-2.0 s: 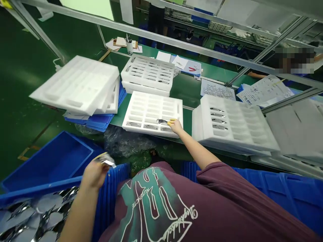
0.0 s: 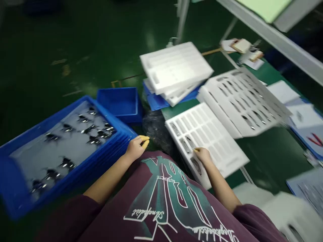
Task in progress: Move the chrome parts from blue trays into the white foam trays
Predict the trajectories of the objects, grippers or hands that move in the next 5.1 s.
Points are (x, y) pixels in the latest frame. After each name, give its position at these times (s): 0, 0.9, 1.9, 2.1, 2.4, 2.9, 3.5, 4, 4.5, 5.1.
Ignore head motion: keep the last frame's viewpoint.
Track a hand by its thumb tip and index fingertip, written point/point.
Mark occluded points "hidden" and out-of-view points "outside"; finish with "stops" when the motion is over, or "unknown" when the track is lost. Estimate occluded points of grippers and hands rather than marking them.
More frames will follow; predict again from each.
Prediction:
chrome part: hidden (96, 142) (180, 125) stops
chrome part: hidden (85, 139) (115, 121) (119, 119) (135, 127) (137, 134) (136, 136) (184, 121) stops
chrome part: hidden hidden (101, 135) (101, 135) (101, 135) (101, 135) (101, 135) (102, 137) (103, 125) (141, 133)
left hand: (145, 141)/(147, 140) (79, 137)/(81, 133) unknown
right hand: (194, 151)/(193, 151) (94, 145)/(98, 148) (183, 130)/(182, 132) (182, 131)/(182, 133) (181, 130)/(181, 132) (148, 131)/(151, 135) (147, 141)/(148, 141) (189, 127)/(187, 129) (189, 130)/(188, 130) (147, 137)/(150, 139)

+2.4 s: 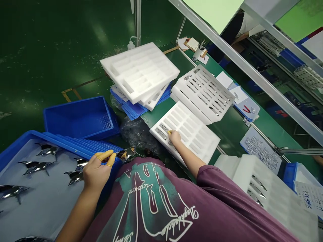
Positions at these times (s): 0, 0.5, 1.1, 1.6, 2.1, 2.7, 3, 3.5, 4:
chrome part: (126, 154) (130, 158) (129, 161) (168, 123) (168, 124) stops
chrome part: (75, 177) (75, 177) (75, 177) (80, 177) (79, 164) (134, 156) (172, 117) (171, 120) (174, 122)
chrome part: (82, 163) (82, 163) (82, 163) (82, 163) (82, 163) (82, 163) (85, 165) (120, 147) (153, 130)
left hand: (112, 154)/(112, 152) (116, 160)/(118, 160) (115, 165)/(113, 160) (68, 172)/(64, 177) (60, 163)/(57, 164) (120, 162)/(119, 159) (75, 160)/(68, 162) unknown
right hand: (168, 133)/(167, 135) (141, 150)/(144, 152) (142, 160)/(143, 160) (173, 128)/(172, 130) (174, 130)/(173, 131) (142, 158)/(144, 157) (177, 122)/(176, 123) (176, 126)/(175, 128) (163, 129)/(163, 131)

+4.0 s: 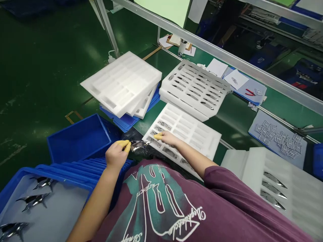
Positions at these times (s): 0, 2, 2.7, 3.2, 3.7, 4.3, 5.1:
chrome part: (139, 144) (176, 149) hidden hidden hidden (177, 138) (177, 138)
chrome part: outside outside outside outside (173, 143) (190, 147) (194, 149)
chrome part: outside outside outside outside (105, 208) (167, 149) (195, 150)
left hand: (128, 143)/(128, 143) outside outside outside (106, 187)/(106, 187) (161, 140)/(163, 140) (190, 142)/(190, 141)
right hand: (153, 139)/(155, 140) (158, 149)/(160, 148) outside outside (177, 153)/(177, 153) (196, 155)/(195, 155) (194, 159)/(197, 165)

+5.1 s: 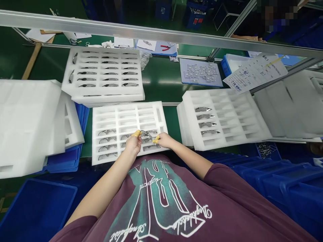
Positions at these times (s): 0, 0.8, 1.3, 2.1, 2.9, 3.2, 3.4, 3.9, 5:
chrome part: (146, 136) (164, 133) (164, 131) hidden hidden (162, 139) stops
chrome part: outside outside outside outside outside outside (64, 226) (113, 130) (129, 124)
chrome part: outside outside outside outside outside (67, 195) (116, 138) (129, 130) (131, 131)
left hand: (139, 132)/(138, 132) (134, 152)/(134, 152) (128, 163)/(128, 163) outside unknown
right hand: (152, 143)/(157, 146) (166, 139)/(166, 142) (165, 140)/(166, 142) (77, 190)/(83, 183) outside (85, 187)/(89, 186) (127, 137)/(127, 137) (138, 130)/(139, 131) (139, 125)/(139, 126)

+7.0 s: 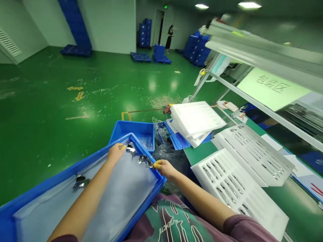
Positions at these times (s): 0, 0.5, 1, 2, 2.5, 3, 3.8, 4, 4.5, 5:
chrome part: (145, 161) (204, 170) (250, 197) hidden hidden (257, 205) (257, 205) (257, 205) (257, 205) hidden
chrome part: (131, 149) (162, 150) (199, 151) (265, 198) (265, 195) (264, 192) (254, 197) (262, 208) (262, 208) hidden
chrome part: (81, 182) (81, 182) (81, 182) (81, 182) (81, 182) (81, 182) (81, 182) (81, 182) (86, 176) (151, 172)
right hand: (151, 166)/(154, 169) (205, 175)/(207, 180) (257, 212)/(254, 209) (255, 199)/(260, 201) unknown

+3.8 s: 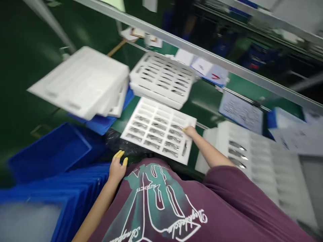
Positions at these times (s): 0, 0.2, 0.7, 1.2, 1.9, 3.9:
chrome part: (177, 127) (183, 132) (183, 132) hidden hidden hidden
chrome part: outside outside outside (40, 226) (147, 112) hidden
blue tray with white liner: (28, 218) (28, 218) (28, 218) (28, 218) (28, 218) outside
left hand: (125, 159)/(124, 153) (80, 186)/(77, 181) outside (43, 241)/outside (105, 192)/(106, 189) unknown

